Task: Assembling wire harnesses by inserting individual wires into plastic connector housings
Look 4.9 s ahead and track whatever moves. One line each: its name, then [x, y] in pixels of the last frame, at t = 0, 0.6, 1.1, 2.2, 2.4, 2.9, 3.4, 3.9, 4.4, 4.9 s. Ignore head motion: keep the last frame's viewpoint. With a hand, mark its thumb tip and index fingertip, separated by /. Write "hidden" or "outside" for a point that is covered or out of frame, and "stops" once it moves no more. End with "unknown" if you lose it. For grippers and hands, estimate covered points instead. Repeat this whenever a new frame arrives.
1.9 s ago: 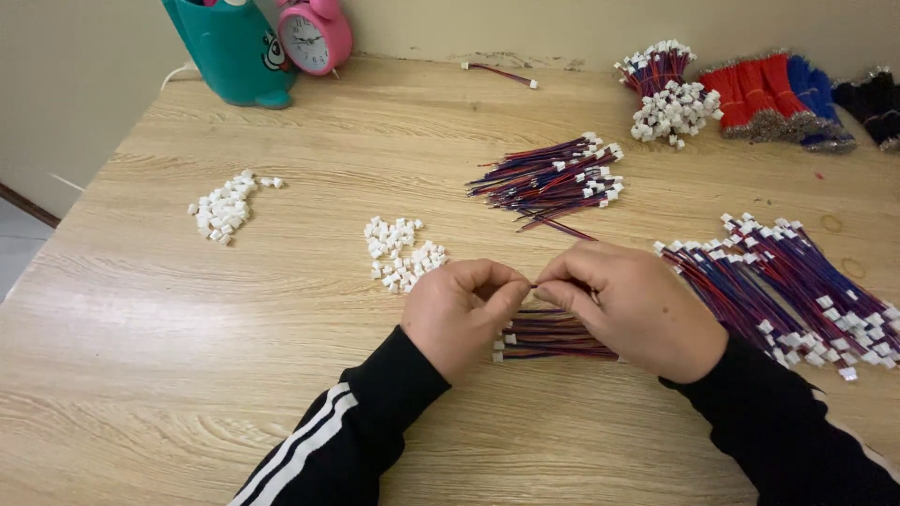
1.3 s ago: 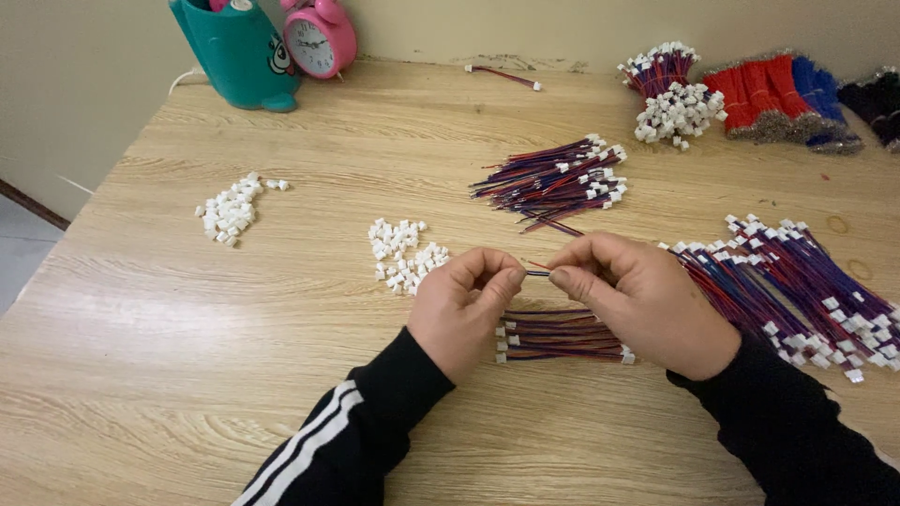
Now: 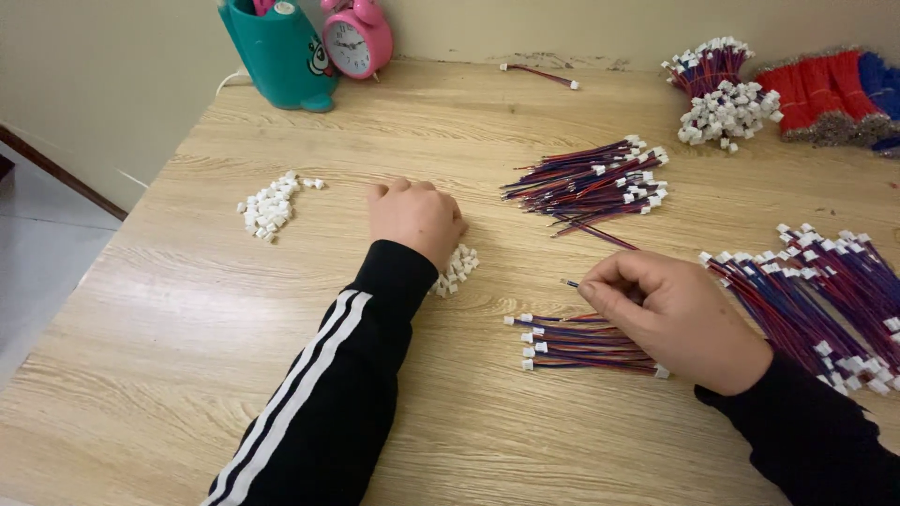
red and blue wire pair with white plug: [620, 292] [620, 295] [620, 297] [617, 298] [617, 299] [621, 303] stops
small white connector housing: hidden hidden hidden hidden hidden [518, 282] [550, 293] [556, 297] stops
left hand: [465, 223]/[449, 225] [481, 263]/[471, 257] [477, 256]/[467, 246] [457, 237]/[461, 238] [460, 289]/[462, 277] [525, 295]/[517, 287] [543, 298]/[549, 284] [546, 301]/[552, 287] [552, 304]/[558, 291] [553, 297]/[558, 287]
right hand: [588, 289]/[591, 302] [584, 295]/[584, 309] [584, 295]/[586, 309] [584, 297]/[585, 309] [582, 296]/[585, 310] [582, 300]/[582, 312] stops

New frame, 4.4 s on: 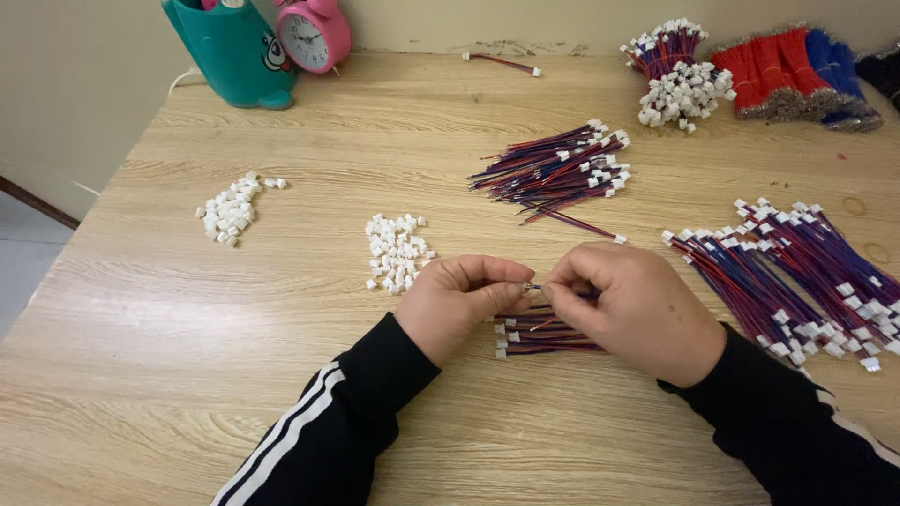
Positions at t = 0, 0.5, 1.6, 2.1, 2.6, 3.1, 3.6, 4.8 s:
red and blue wire pair with white plug: [584, 294] [587, 288] [585, 291] [570, 281] [575, 285] [574, 286] [575, 288] [562, 299]
red and blue wire pair with white plug: [579, 224] [579, 224] [579, 224] [579, 224] [579, 224] [579, 224] hidden [603, 221]
small white connector housing: [526, 287] [529, 282] [535, 284] [517, 269] [523, 278] [522, 279] [525, 281] [516, 298]
left hand: [520, 290]/[526, 277] [521, 283]/[525, 273] [526, 288]/[530, 280] [510, 271]/[514, 261] [514, 278]/[518, 267] [513, 278]/[518, 267] [519, 281]/[522, 271] [514, 273]/[521, 251]
right hand: [552, 292]/[559, 299] [546, 288]/[550, 296] [546, 289]/[551, 300] [537, 295]/[535, 289] [557, 281]/[559, 289] [560, 280]/[563, 287] [551, 284]/[554, 288] [621, 195]/[614, 212]

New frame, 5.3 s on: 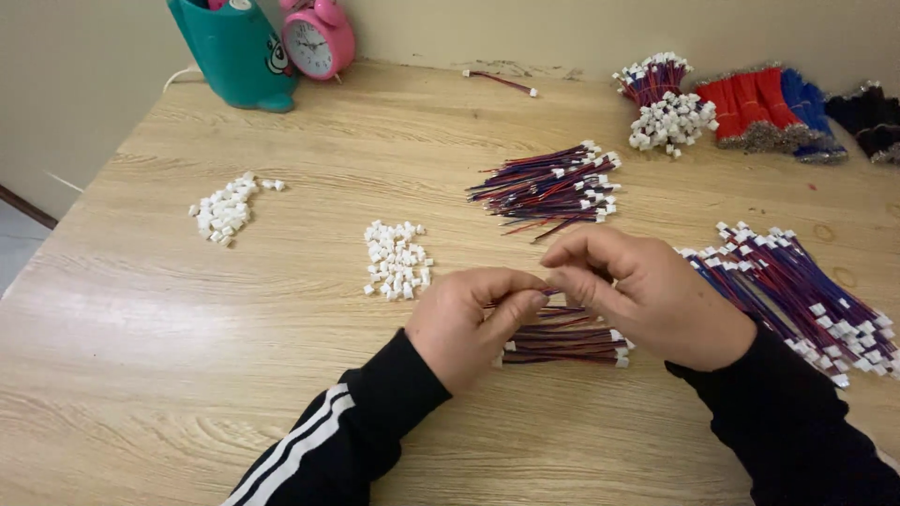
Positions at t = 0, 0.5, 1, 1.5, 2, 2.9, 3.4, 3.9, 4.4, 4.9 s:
red and blue wire pair with white plug: [560, 288] [557, 272] [572, 277] [566, 274] [568, 282] [577, 288] [578, 289] [578, 292] [574, 294] [572, 299]
small white connector housing: hidden hidden hidden hidden hidden [490, 271] [510, 279] [514, 283] [518, 286] [519, 291]
left hand: [540, 297]/[550, 294] [506, 283]/[507, 291] [515, 279]/[515, 280] [516, 280]/[515, 278] [371, 283]/[358, 271] [490, 273]/[501, 258] [505, 282]/[504, 271] [507, 288]/[507, 274] [508, 288]/[509, 280] [513, 292]/[513, 284]
right hand: [556, 274]/[545, 270] [564, 261]/[573, 245] [541, 281]/[544, 290] [542, 279]/[528, 277] [540, 280]/[546, 295] [537, 289]/[542, 302] [542, 289]/[548, 298] [543, 291]/[550, 301] [551, 293]/[552, 301] [553, 297]/[552, 306]

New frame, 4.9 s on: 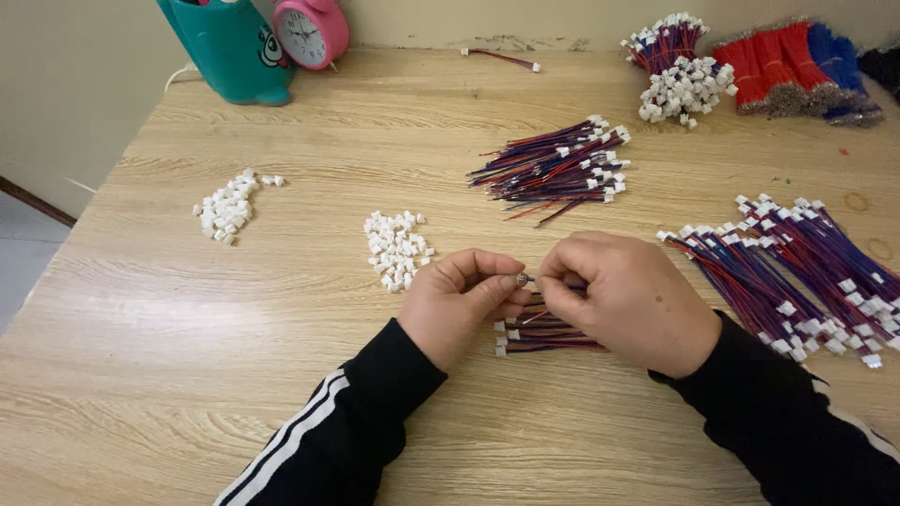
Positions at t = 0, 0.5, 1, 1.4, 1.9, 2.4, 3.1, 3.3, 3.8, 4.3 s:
red and blue wire pair with white plug: [577, 285] [577, 283] [561, 276] [558, 269] [557, 268] [563, 270] [562, 270] [563, 277] [560, 294] [560, 294]
small white connector housing: [522, 278] [524, 279] [508, 266] [502, 260] [505, 262] [511, 266] [509, 268] [513, 270] [512, 297] [512, 297]
left hand: [515, 280]/[516, 272] [517, 279]/[518, 272] [501, 270]/[502, 258] [495, 265]/[497, 251] [498, 265]/[500, 253] [505, 271]/[507, 258] [505, 271]/[506, 260] [508, 274]/[510, 263] [512, 283]/[519, 276] [504, 280]/[520, 275]
right hand: [554, 284]/[554, 294] [538, 282]/[545, 288] [533, 301]/[521, 289] [537, 289]/[514, 282] [527, 280]/[529, 282] [534, 264]/[549, 278] [534, 261]/[546, 273] [528, 268]/[536, 279] [636, 180]/[633, 170] [586, 181]/[585, 177]

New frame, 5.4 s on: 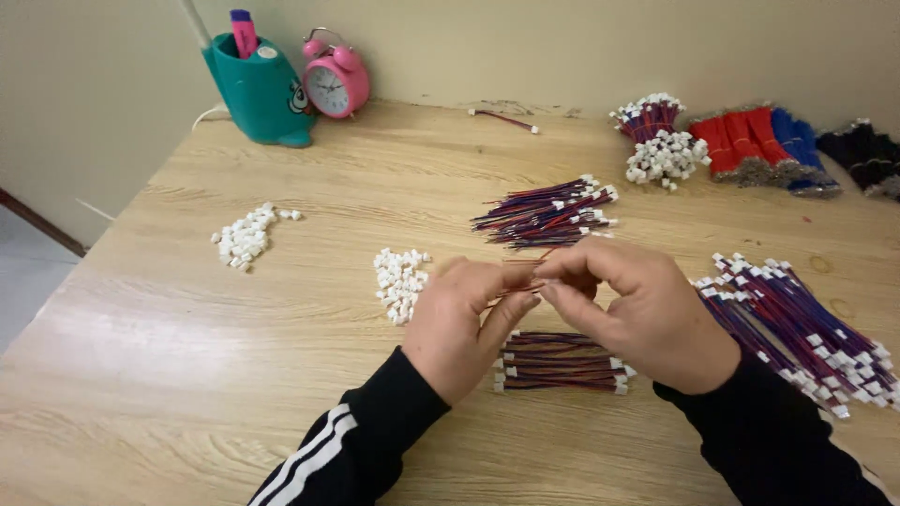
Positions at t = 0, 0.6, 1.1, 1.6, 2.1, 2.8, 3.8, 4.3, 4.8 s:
red and blue wire pair with white plug: [551, 285] [546, 270] [556, 290] [555, 290] [563, 297] [560, 304] stops
left hand: [537, 295]/[547, 276] [489, 290]/[492, 301] [500, 298]/[505, 292] [499, 295]/[503, 303] [426, 260]/[429, 251] [434, 283]/[428, 292] [433, 305]/[420, 317] [451, 303]/[445, 299] [492, 299]/[500, 282]
right hand: [547, 292]/[539, 283] [592, 255]/[585, 242] [533, 291]/[537, 295] [532, 288]/[529, 286] [534, 289]/[537, 304] [524, 299]/[527, 313] [525, 304]/[528, 315] stops

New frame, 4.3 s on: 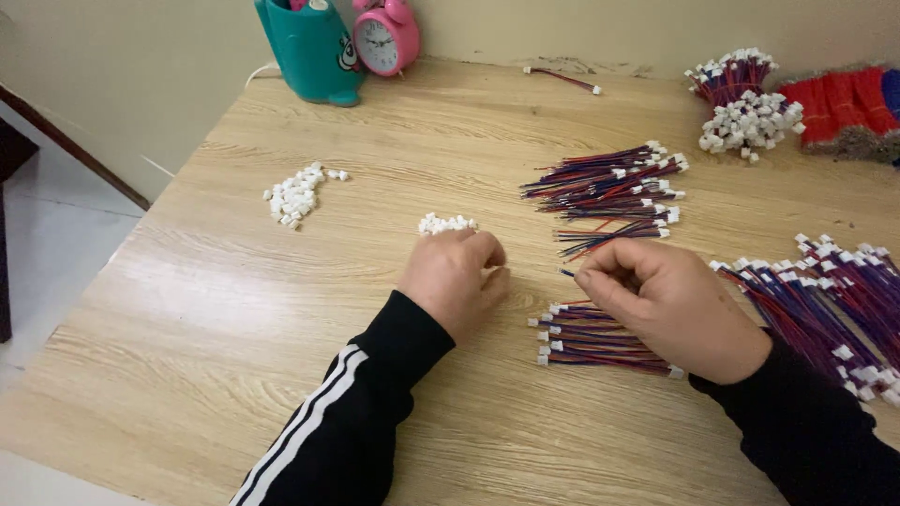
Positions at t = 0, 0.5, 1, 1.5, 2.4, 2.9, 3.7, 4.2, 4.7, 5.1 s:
left hand: [500, 270]/[494, 265] [545, 267]/[553, 250] [543, 273]/[548, 257] [549, 275]/[553, 262] [552, 279]/[559, 268] [552, 279]/[557, 265] [545, 272]/[547, 261] [542, 269]/[544, 259] [548, 275]/[552, 265] [554, 278]/[557, 271]
right hand: [581, 275]/[583, 289] [583, 278]/[582, 288] [581, 279]/[577, 287] [586, 280]/[585, 290] [585, 281]/[599, 294] [584, 284]/[587, 289] [578, 278]/[571, 272] [575, 291]/[572, 289] [591, 278]/[594, 282] [589, 281]/[593, 284]

